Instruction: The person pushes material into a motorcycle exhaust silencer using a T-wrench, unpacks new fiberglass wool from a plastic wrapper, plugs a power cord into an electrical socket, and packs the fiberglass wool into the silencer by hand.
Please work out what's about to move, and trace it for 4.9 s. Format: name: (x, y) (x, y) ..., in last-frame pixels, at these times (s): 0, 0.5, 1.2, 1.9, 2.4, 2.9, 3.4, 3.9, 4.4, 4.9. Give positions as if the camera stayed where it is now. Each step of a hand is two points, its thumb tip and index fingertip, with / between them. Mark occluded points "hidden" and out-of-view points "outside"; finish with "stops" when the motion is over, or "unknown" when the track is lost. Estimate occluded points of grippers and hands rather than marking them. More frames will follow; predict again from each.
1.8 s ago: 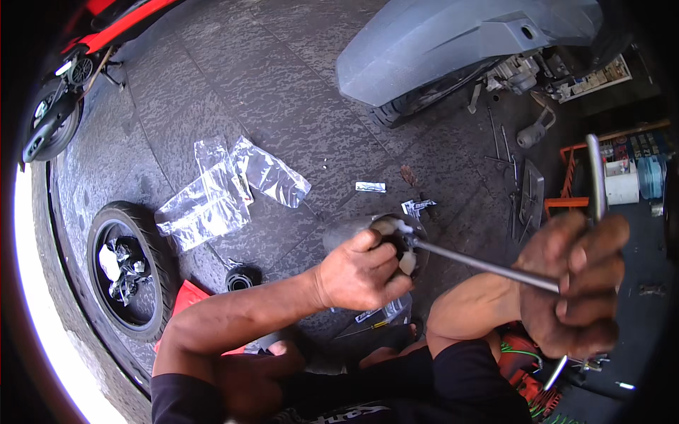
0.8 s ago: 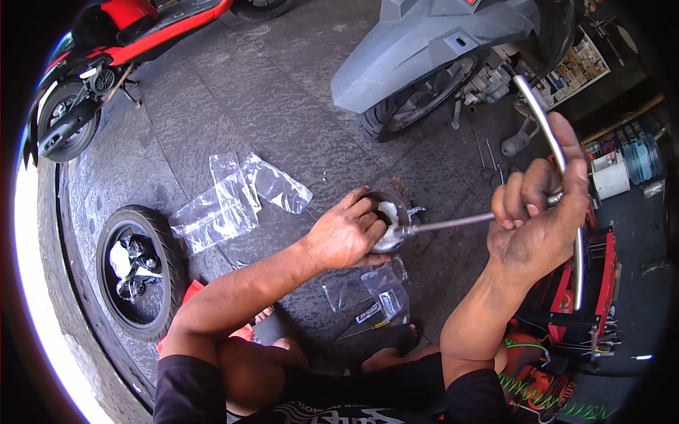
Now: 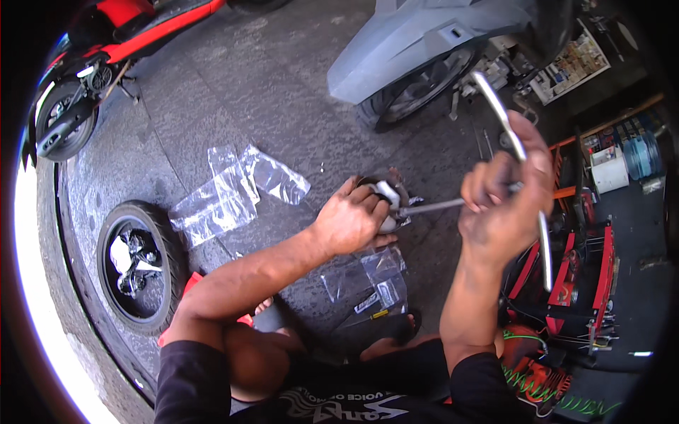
steel T-handle wrench: (458, 202) (467, 222) (458, 223) (472, 216) (438, 217) (446, 234) (432, 236) (412, 258) (433, 233) (450, 245)
chrome exhaust silencer with bracket: (380, 207) (381, 208) (374, 218) (368, 223) (369, 230) (371, 228) (367, 227) (371, 219) (358, 230) (366, 230)
left hand: (390, 237)/(378, 211) (395, 240)/(378, 213) (371, 212)/(380, 199) (368, 211)/(377, 190) (365, 218)/(370, 198) (362, 214)/(364, 196) (361, 210)/(362, 192) (361, 206)/(360, 188) (361, 208)/(366, 196) (367, 211)/(363, 200)
right hand: (546, 156)/(510, 112) (564, 185)/(530, 136) (546, 168)/(496, 124) (583, 156)/(537, 97) (523, 148)/(474, 116) (560, 188)/(513, 130) (532, 180)/(482, 133) (523, 239)/(478, 172) (525, 155)/(467, 112) (557, 198)/(502, 145)

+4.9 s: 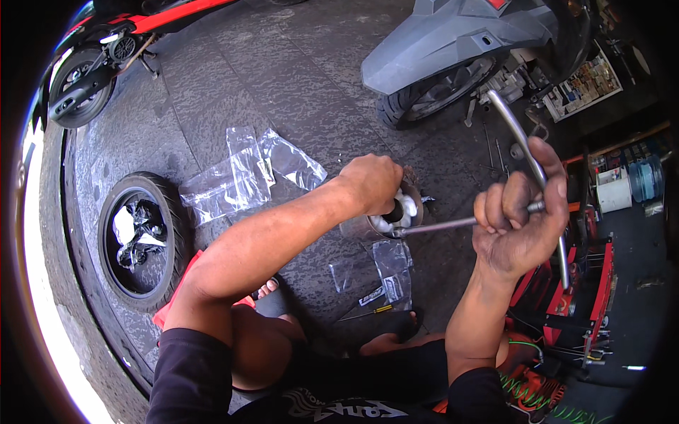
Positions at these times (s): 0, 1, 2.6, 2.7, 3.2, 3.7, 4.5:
steel T-handle wrench: (470, 222) (472, 234) (483, 244) (474, 240) (512, 246) (472, 224) (480, 205)
chrome exhaust silencer with bracket: (380, 217) (403, 216) (392, 217) (390, 218) (393, 213) (392, 213) (394, 227)
left hand: (383, 199)/(379, 188) (391, 206)/(381, 198) (390, 200)/(381, 188) (389, 200)/(381, 191) (394, 203)/(380, 190) (394, 206)/(386, 191) (397, 215)/(395, 200)
right hand: (564, 180)/(518, 134) (565, 209)/(528, 158) (570, 237)/(551, 181) (563, 233)/(544, 177) (605, 240)/(586, 186) (537, 184)/(511, 147) (552, 173)/(522, 141)

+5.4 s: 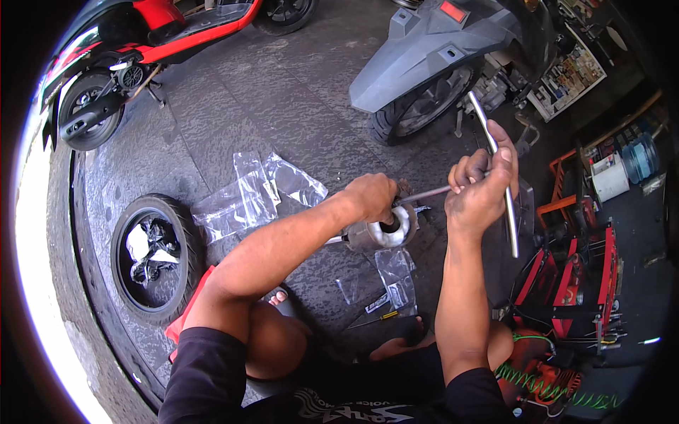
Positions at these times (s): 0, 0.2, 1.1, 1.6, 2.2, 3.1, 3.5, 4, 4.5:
steel T-handle wrench: (442, 190) (470, 193) (452, 207) (437, 189) (430, 188) (443, 192) (442, 182) (492, 179) (416, 273)
chrome exhaust silencer with bracket: (380, 227) (373, 225) (374, 215) (374, 205) (373, 212) (376, 218) (382, 222) (380, 217) (375, 215)
left hand: (387, 220)/(384, 200) (380, 214)/(372, 195) (376, 199)/(362, 187) (379, 193)/(367, 184) (375, 196)/(362, 188) (381, 201)/(371, 193) (382, 203)/(372, 194) (381, 208)/(365, 194) (374, 208)/(354, 195)
right hand: (507, 146)/(486, 120) (560, 164)/(534, 127) (529, 165)/(499, 129) (496, 133)/(464, 113) (485, 126)/(462, 110) (498, 141)/(478, 121) (500, 134)/(478, 113) (570, 137)/(546, 106) (464, 236)/(446, 236)

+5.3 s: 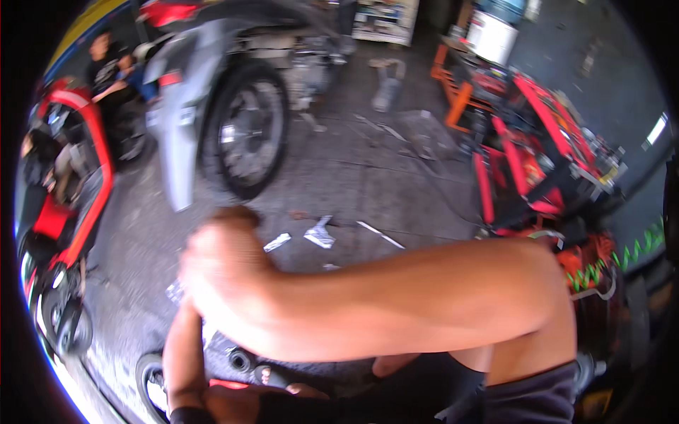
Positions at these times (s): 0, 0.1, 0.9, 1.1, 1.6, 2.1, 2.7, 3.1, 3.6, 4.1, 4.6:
chrome exhaust silencer with bracket: (238, 219) (240, 223) (283, 277) (291, 224) (273, 267) (296, 259) (324, 257) (347, 262) (306, 255) (316, 260) (269, 278)
left hand: (250, 236)/(237, 235) (244, 252)/(230, 254) (272, 248)/(251, 248) (272, 295)/(255, 291) (204, 392)/(175, 376) (181, 318)/(169, 308) (236, 278)/(227, 290) (303, 291)/(309, 307) (255, 273)/(259, 287) (252, 283)/(248, 285) (167, 398)/(166, 404)
right hand: (309, 268)/(317, 264) (262, 282)/(273, 279) (279, 288)/(277, 226) (294, 275)/(287, 232) (272, 272)/(269, 218) (308, 258)/(318, 206) (362, 231)/(371, 211) (397, 229)/(390, 225) (358, 229)/(352, 232) (368, 232)/(373, 230) (407, 287)/(381, 341)

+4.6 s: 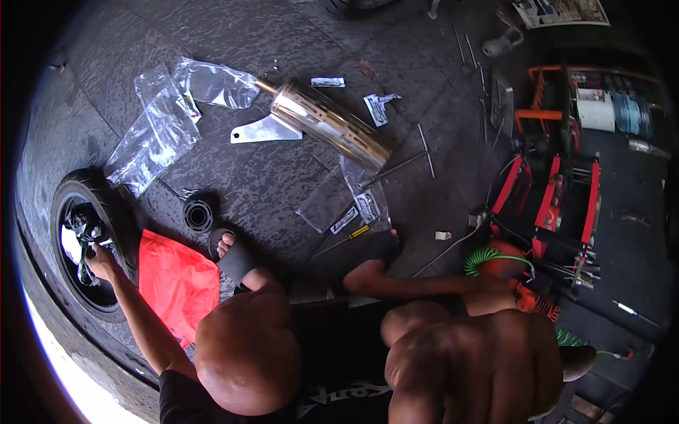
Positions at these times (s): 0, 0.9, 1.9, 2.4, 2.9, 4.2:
black plastic parcel bag: (83, 242) (86, 246) (140, 196) (179, 170) (213, 136) (197, 138)
wrapped pack of white fiberglass wool: hidden hidden (196, 176) (218, 152) (249, 116) (240, 102)
left hand: (91, 241)/(89, 249) (101, 247)/(92, 244) (145, 188)/(140, 194) (195, 137)/(190, 141) (228, 153)/(210, 139) (215, 154)/(193, 136)
right hand: (591, 318)/(545, 340) (485, 176)/(439, 213) (199, 160)/(219, 157) (219, 189)/(217, 143) (251, 117)/(267, 127) (212, 130)/(209, 113)

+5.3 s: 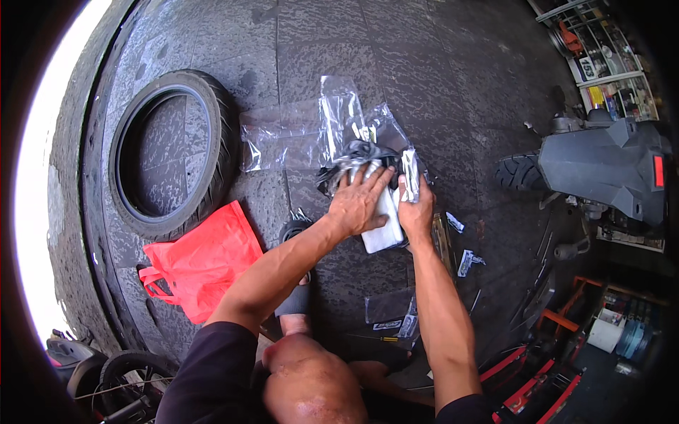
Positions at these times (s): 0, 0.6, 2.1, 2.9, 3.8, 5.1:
black plastic parcel bag: (366, 189) (360, 191) (138, 171) stops
wrapped pack of white fiberglass wool: (410, 176) (472, 279) (428, 336) (424, 319) (434, 314) (421, 319)
torn white wrapper scrap: hidden hidden hidden hidden (472, 277) (490, 316)
left hand: (383, 216)/(389, 169) (391, 203)/(390, 190) (456, 321)/(469, 310) (443, 266)/(435, 261) (459, 284)/(446, 273) (446, 316)/(451, 298)
right hand: (400, 179)/(409, 167) (500, 269)/(492, 261) (453, 321)/(456, 312) (441, 306)/(446, 294) (452, 308)/(460, 302) (492, 314)/(490, 313)

